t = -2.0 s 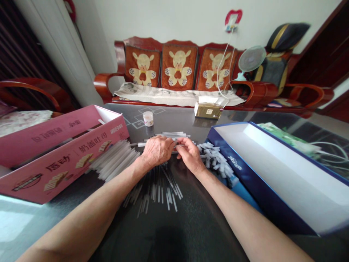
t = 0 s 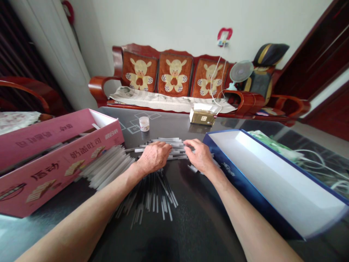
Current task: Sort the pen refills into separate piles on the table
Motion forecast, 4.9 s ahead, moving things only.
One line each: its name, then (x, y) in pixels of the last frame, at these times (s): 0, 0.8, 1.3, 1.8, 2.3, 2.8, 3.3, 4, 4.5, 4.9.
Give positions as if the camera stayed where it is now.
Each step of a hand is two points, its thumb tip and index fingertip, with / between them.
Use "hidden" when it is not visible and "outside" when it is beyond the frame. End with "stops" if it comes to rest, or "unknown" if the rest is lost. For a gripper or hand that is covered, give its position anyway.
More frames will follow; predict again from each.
translucent white pen: (155, 149) (153, 148) (147, 145) (147, 144) (163, 139) (167, 143) hidden hidden hidden hidden
translucent pen cap: (188, 148) (175, 150) hidden hidden hidden hidden hidden hidden hidden hidden
left hand: (171, 150)/(171, 150) (170, 149)/(167, 149) (163, 145)/(166, 142) (160, 141)/(164, 138) (162, 127)/(158, 127) (175, 149)/(171, 152) (178, 152)/(174, 155) (144, 138)/(144, 142) unknown
right hand: (187, 148)/(183, 145) (177, 151)/(173, 146) (203, 148)/(200, 149) (172, 177)/(172, 179) (178, 144)/(176, 146) (178, 143)/(178, 144) (182, 144)/(176, 147) (197, 134)/(195, 135) (201, 146)/(200, 142) (202, 154)/(200, 153)

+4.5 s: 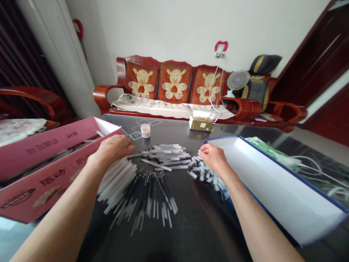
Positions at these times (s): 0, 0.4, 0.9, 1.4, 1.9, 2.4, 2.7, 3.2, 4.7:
translucent white pen: hidden hidden (157, 152) (169, 154) (169, 156) (167, 158) (166, 159) (165, 162) (163, 165)
right hand: (200, 152)/(199, 149) (201, 160)/(199, 159) (177, 174)/(170, 171) (182, 159)/(181, 161) (181, 161)/(178, 161) (183, 159)/(182, 159) (185, 159)/(183, 160) (185, 158)/(183, 158) (183, 159)/(181, 161)

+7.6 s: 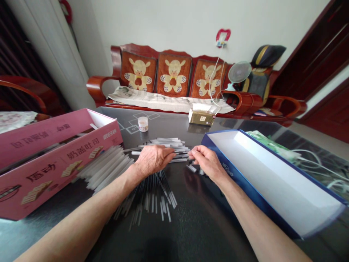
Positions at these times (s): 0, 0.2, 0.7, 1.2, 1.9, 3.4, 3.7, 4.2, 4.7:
translucent white pen: (154, 153) (156, 153) (146, 147) (161, 145) (166, 148) hidden hidden hidden hidden
translucent pen cap: (190, 154) (182, 153) hidden hidden hidden hidden hidden hidden hidden
left hand: (175, 155)/(173, 154) (175, 155)/(170, 157) (165, 144)/(166, 142) (169, 142)/(172, 138) (172, 151)/(170, 152) (133, 136)/(131, 141) (113, 147)/(110, 152) (131, 147)/(131, 148) (137, 147)/(139, 147)
right hand: (191, 152)/(189, 153) (186, 155)/(183, 150) (189, 165)/(186, 168) (183, 154)/(180, 154) (193, 147)/(195, 147) (174, 162)/(169, 164) (172, 165)/(167, 163) stops

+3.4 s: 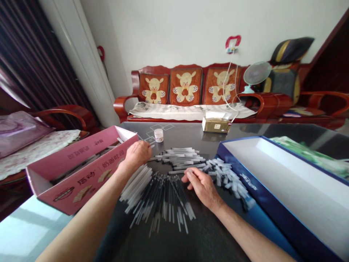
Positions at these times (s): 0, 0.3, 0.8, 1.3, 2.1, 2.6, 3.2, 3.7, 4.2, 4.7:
translucent white pen: (151, 159) (151, 159) hidden hidden hidden (150, 154) (168, 152) (187, 155) (183, 158) (181, 164)
left hand: (150, 148)/(149, 153) (135, 158)/(132, 162) (149, 158)/(149, 159) (154, 158)/(156, 157) (152, 158)/(154, 157) (142, 153)/(144, 152) (171, 156)/(175, 156) (183, 156)/(179, 137) (187, 148)/(191, 148) (192, 168)/(188, 168)
right hand: (188, 172)/(184, 175) (186, 175)/(182, 173) (186, 177)/(182, 174) (186, 175)/(182, 173) (215, 172)/(208, 168) (196, 175)/(191, 172) (196, 169)/(195, 156) (202, 163)/(198, 160) (188, 171)/(184, 172) (199, 162)/(196, 165)

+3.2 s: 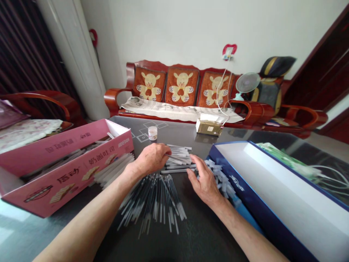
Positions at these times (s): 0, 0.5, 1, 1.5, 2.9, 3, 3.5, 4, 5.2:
translucent white pen: (164, 151) (182, 154) (179, 158) (175, 163) (170, 168) (170, 168) (169, 168) (170, 168) (167, 170)
left hand: (165, 155)/(169, 155) (178, 156)/(175, 136) (183, 148)/(186, 148) (186, 168)/(181, 167) (184, 168)/(180, 170) stops
right hand: (190, 169)/(189, 156) (196, 164)/(192, 160) (183, 171)/(177, 172) (193, 163)/(190, 165) (190, 165)/(189, 166) (189, 167)/(188, 164) (189, 167)/(188, 163) (189, 166)/(188, 163) (189, 166)/(189, 165)

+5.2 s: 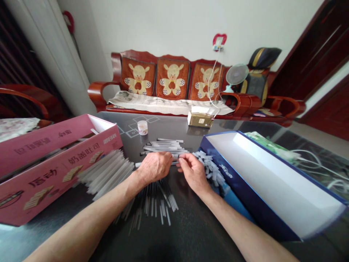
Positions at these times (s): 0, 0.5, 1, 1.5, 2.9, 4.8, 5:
translucent white pen: (157, 164) (156, 162) (160, 160) (158, 157) (168, 152) hidden hidden
translucent pen cap: hidden (195, 156) (182, 160) (176, 158) hidden hidden hidden
left hand: (173, 159)/(169, 163) (174, 159)/(171, 161) (177, 162)/(176, 160) (175, 160)/(171, 159) (173, 155)/(172, 153) unknown
right hand: (180, 158)/(180, 158) (197, 160)/(195, 158) (183, 160)/(180, 163) (180, 163)/(174, 159) (191, 148)/(191, 150) (198, 148)/(197, 146) (204, 151)/(202, 149)

